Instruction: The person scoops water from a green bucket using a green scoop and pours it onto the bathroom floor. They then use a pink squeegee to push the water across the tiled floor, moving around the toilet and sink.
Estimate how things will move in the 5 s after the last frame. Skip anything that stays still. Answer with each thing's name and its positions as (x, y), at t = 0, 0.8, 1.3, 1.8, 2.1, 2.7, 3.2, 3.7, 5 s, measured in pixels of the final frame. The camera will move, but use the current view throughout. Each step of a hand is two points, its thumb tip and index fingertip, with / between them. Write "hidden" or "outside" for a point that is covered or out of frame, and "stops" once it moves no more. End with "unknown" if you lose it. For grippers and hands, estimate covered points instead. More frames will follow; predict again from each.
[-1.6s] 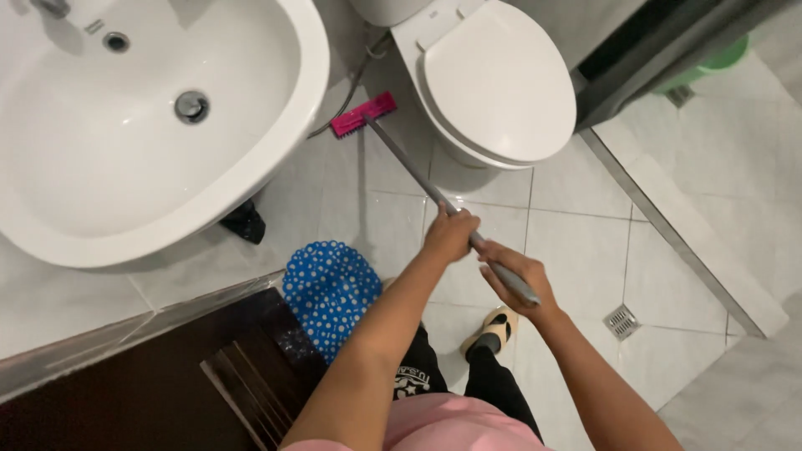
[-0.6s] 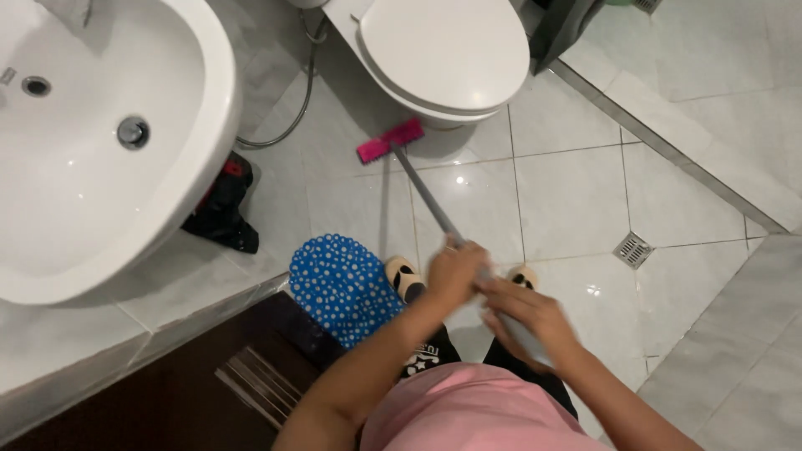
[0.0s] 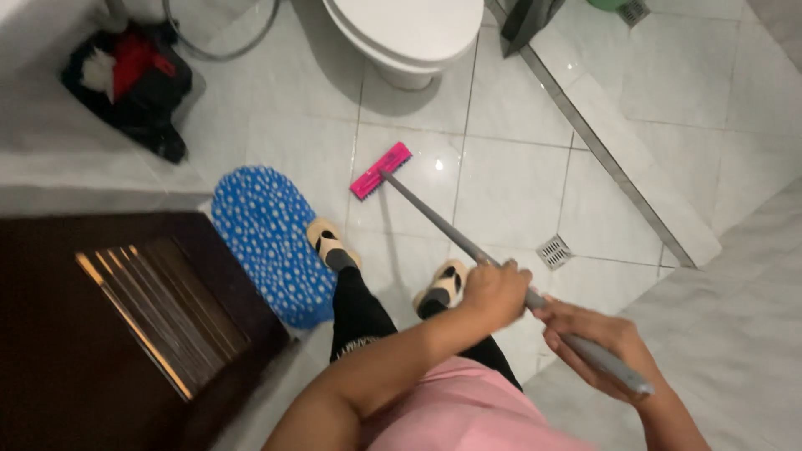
pink floor squeegee brush with long gray handle: (437, 220) (361, 264) (385, 295) (484, 280) (624, 322) (542, 280) (575, 266) (612, 225) (665, 121)
left hand: (520, 293)/(519, 282) (442, 311)/(437, 308) (482, 350)/(479, 334) (556, 305)/(554, 307) (702, 332)/(692, 337) (593, 287)/(583, 289) (624, 280)/(612, 280) (650, 277)/(652, 274) (708, 217)/(701, 219)
right hand: (553, 337)/(548, 337) (426, 412)/(446, 410) outside (617, 388)/(616, 373) outside (687, 392)/(716, 396) (725, 380)/(750, 389) (769, 362)/(792, 375) outside

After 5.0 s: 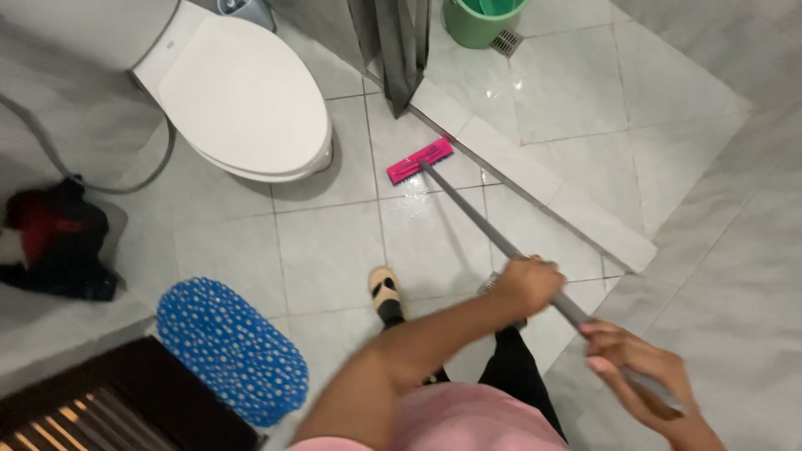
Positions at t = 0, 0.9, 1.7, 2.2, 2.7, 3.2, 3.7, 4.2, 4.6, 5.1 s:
pink floor squeegee brush with long gray handle: (475, 215) (564, 218) (427, 98) (358, 32) (393, 42) (403, 81) (406, 65) (407, 131) (416, 204) (493, 289)
left hand: (553, 287)/(549, 289) (643, 256)/(627, 263) (502, 122)/(488, 138) (401, 86)/(410, 87) (444, 110)/(450, 108) (482, 159)/(483, 149) (473, 124)/(478, 119) (471, 171)/(470, 169) (465, 249)/(464, 243) (542, 356)/(540, 349)
right hand: (589, 363)/(599, 383) (733, 324)/(737, 324) (572, 192)/(574, 195) (447, 79)/(451, 72) (504, 97)/(505, 76) (530, 165)/(538, 155) (524, 117)/(535, 125) (504, 214)/(513, 212) (474, 324)/(485, 325) outside

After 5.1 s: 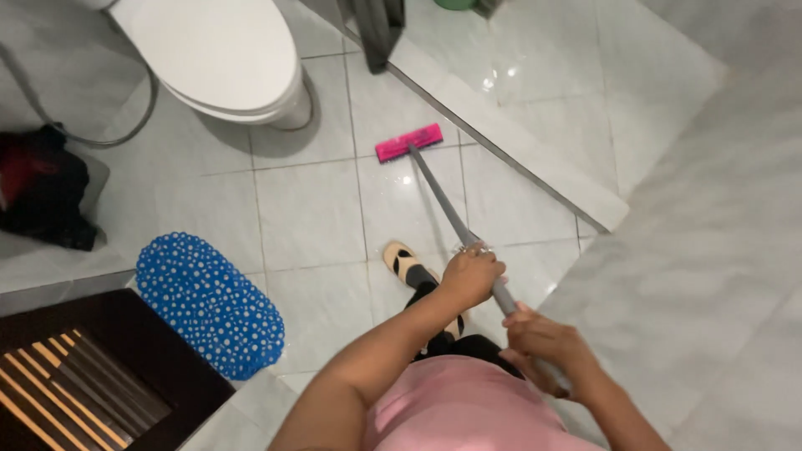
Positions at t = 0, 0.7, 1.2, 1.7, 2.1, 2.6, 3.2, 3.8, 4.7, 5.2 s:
pink floor squeegee brush with long gray handle: (444, 202) (439, 225) (420, 251) (378, 265) (372, 333) (306, 301) (425, 391) (347, 221) (422, 346) (481, 324)
left hand: (496, 280)/(494, 272) (466, 291)/(467, 280) (456, 302)/(459, 298) (400, 358)/(402, 361) (388, 415)/(398, 413) (335, 351)/(348, 345) outside (365, 280)/(367, 286) (416, 417)/(418, 420) (432, 364)/(454, 363)
right hand: (502, 350)/(518, 356) (491, 372)/(487, 356) (455, 409)/(463, 400) outside/(364, 448) outside outside outside (296, 374)/(307, 380) outside (393, 437)/(396, 443)

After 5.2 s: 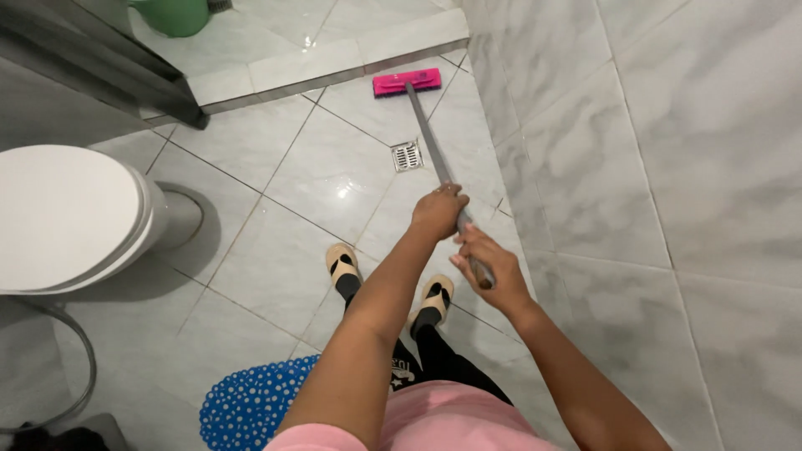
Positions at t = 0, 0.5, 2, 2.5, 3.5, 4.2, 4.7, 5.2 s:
pink floor squeegee brush with long gray handle: (430, 140) (451, 188) (467, 175) (477, 189) (431, 211) (399, 329) (372, 428) outside
left hand: (450, 221)/(462, 203) (490, 247)/(494, 245) (486, 263)/(492, 246) (486, 285)/(503, 259) (410, 308)/(419, 302) (340, 394)/(355, 403) outside outside
right hand: (452, 256)/(459, 258) (506, 314)/(514, 316) (504, 323)/(501, 292) (498, 333)/(510, 329) (380, 356)/(386, 342) outside outside outside

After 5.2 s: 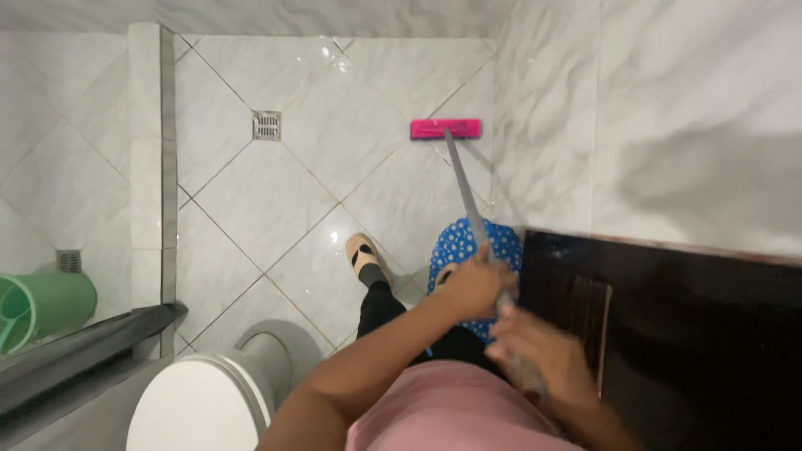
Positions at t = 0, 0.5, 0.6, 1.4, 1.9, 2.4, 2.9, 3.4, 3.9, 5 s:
pink floor squeegee brush with long gray handle: (466, 192) (477, 195) (477, 173) (425, 241) (317, 347) outside (277, 320) (290, 266) (271, 180) (349, 426)
left hand: (507, 306)/(507, 284) (492, 283)/(497, 279) (489, 255)/(497, 250) (514, 290)/(500, 287) (417, 344)/(409, 337) outside (357, 338)/(353, 337) (365, 293)/(365, 281) (354, 202)/(353, 195) (419, 435)/(411, 436)
right hand: (491, 352)/(494, 345) (485, 339)/(492, 330) (479, 311)/(490, 295) (503, 376)/(515, 374) outside outside (334, 436)/(345, 425) (339, 388)/(352, 375) (341, 256)/(347, 250) outside

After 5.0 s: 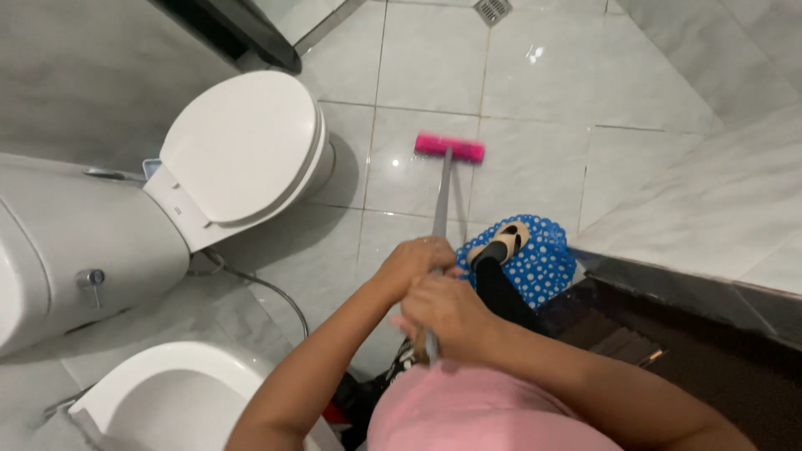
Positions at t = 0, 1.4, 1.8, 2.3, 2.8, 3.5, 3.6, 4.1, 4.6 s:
pink floor squeegee brush with long gray handle: (442, 200) (527, 57) (536, 41) (454, 95) (394, 66) outside outside outside outside
left hand: (455, 273)/(444, 271) (545, 154)/(535, 153) (550, 138)/(541, 139) (475, 184)/(466, 183) (382, 145)/(397, 137) outside/(413, 9) outside/(417, 2) outside outside
right hand: (397, 319)/(415, 320) (537, 172)/(551, 174) (545, 152)/(557, 147) (440, 217)/(471, 211) (321, 163)/(348, 165) (345, 18)/(378, 22) outside outside outside

